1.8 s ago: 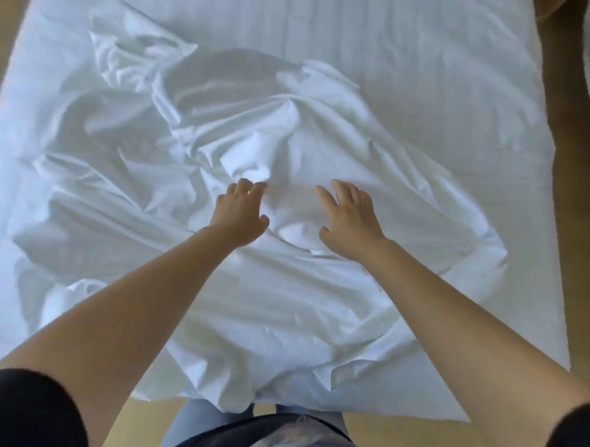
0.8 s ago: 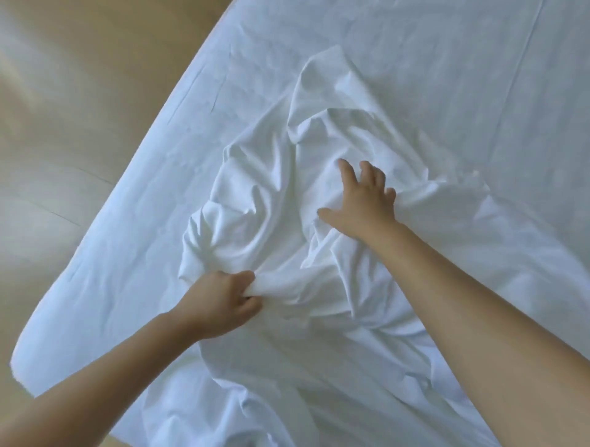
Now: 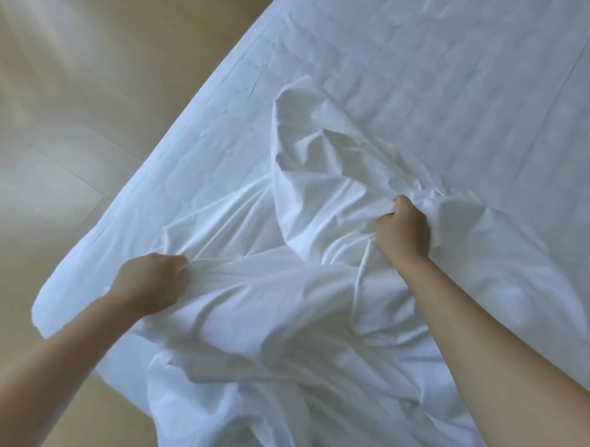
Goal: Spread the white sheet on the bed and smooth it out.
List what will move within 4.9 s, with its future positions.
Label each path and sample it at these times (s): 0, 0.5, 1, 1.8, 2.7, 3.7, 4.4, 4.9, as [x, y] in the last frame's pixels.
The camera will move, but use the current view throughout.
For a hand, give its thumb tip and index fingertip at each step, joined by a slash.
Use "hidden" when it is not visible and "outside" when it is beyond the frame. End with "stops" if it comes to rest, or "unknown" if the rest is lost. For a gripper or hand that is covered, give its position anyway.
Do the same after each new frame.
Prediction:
white sheet-like duvet cover: [313, 295] [274, 310] [288, 327] [302, 327] [314, 174] [439, 389] outside outside
left hand: [185, 268]/[174, 279] [228, 194]/[180, 185] [214, 318]/[223, 307] [248, 221]/[256, 217] [284, 151]/[262, 132] outside outside outside
right hand: [395, 217]/[390, 213] [292, 230]/[309, 175] [309, 243]/[317, 219] [350, 249]/[373, 215] [323, 150]/[347, 132] outside outside outside

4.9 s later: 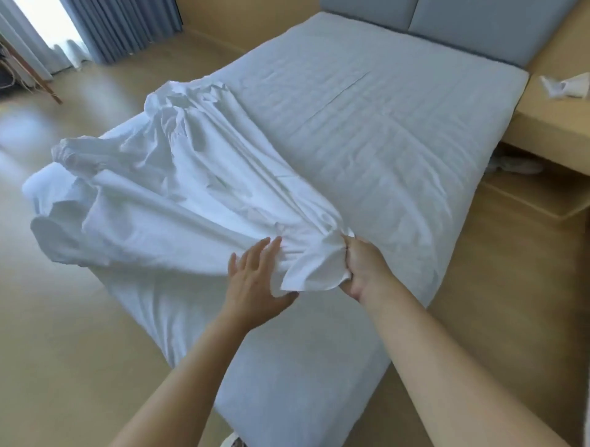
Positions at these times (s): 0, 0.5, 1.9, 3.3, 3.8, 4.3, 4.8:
white sheet-like duvet cover: [180, 198] [284, 184] [475, 44] [505, 1] outside [510, 8] [502, 15]
left hand: [296, 290]/[274, 236] [384, 222]/[366, 213] [507, 38]/[504, 45] outside outside [552, 13]/[564, 3] [533, 6]/[526, 19]
right hand: [325, 236]/[318, 230] [440, 183]/[434, 184] [525, 35]/[519, 38] [481, 38]/[471, 47] outside [516, 20]/[514, 24] [547, 22]/[537, 23]

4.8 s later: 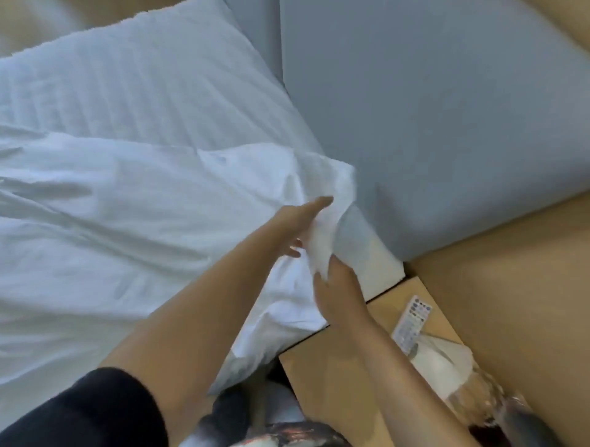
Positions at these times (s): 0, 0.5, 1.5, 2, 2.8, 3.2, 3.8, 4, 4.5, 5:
white sheet-like duvet cover: [129, 240] [187, 277] [96, 292] [96, 292] [51, 261] outside outside outside outside outside
left hand: [329, 206]/[316, 222] [316, 308]/[330, 315] [181, 354]/[176, 334] outside outside outside outside outside outside outside
right hand: [317, 269]/[306, 257] [305, 276]/[301, 290] [192, 326]/[197, 309] outside outside outside outside outside outside outside

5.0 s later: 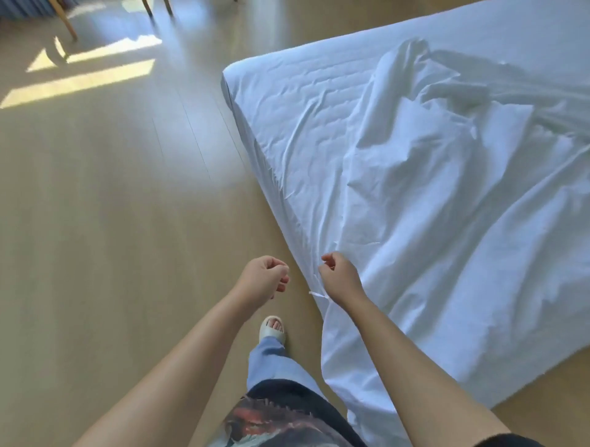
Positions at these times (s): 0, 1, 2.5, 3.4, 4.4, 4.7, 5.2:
white sheet-like duvet cover: [470, 221] [470, 221] [336, 77] [391, 41] outside outside outside
left hand: [283, 269]/[288, 271] [300, 38]/[299, 41] [248, 4]/[265, 17] [381, 44]/[385, 53] outside outside outside
right hand: [323, 264]/[322, 255] [345, 73]/[357, 79] [251, 30]/[262, 36] [369, 35]/[375, 45] outside outside outside

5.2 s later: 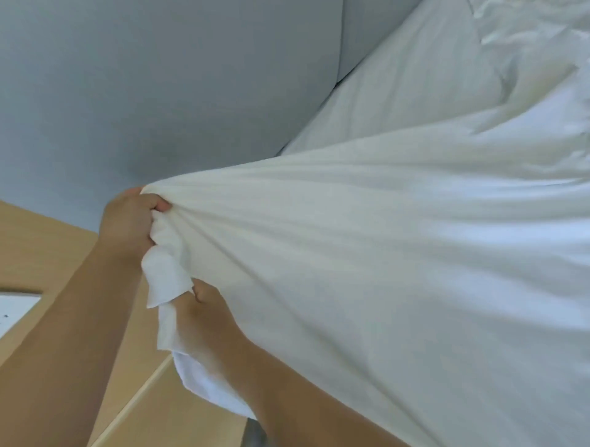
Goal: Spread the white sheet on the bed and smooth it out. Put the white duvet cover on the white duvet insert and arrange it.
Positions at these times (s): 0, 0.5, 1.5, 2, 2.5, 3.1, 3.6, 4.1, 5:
white sheet-like duvet cover: [424, 258] [356, 273] [465, 232] [429, 186] [470, 238] [470, 238] [470, 238] [470, 238] hidden
left hand: [168, 205]/[166, 194] [173, 240]/[177, 241] [364, 152]/[348, 149] [326, 83]/[324, 87] [334, 213]/[338, 198] outside unknown
right hand: [166, 297]/[161, 323] [179, 289]/[174, 283] [378, 167]/[375, 162] [384, 116]/[392, 113] [329, 220]/[344, 205] outside unknown

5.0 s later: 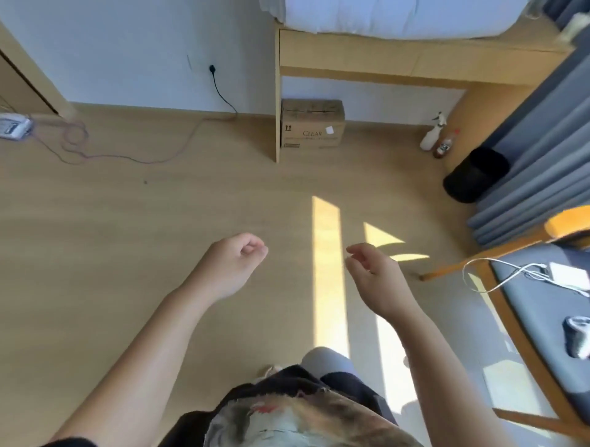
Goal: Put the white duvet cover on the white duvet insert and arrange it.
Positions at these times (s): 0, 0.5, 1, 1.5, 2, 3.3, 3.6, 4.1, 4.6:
white duvet insert: [396, 17] [396, 17] [396, 17] [358, 24] [372, 47] [366, 58] [353, 49] [317, 41] [225, 95]
left hand: [263, 244]/[265, 246] [292, 27]/[295, 32] outside outside outside outside outside outside [150, 28]/[136, 34]
right hand: [351, 255]/[345, 246] [337, 25]/[334, 25] outside outside outside outside outside outside outside

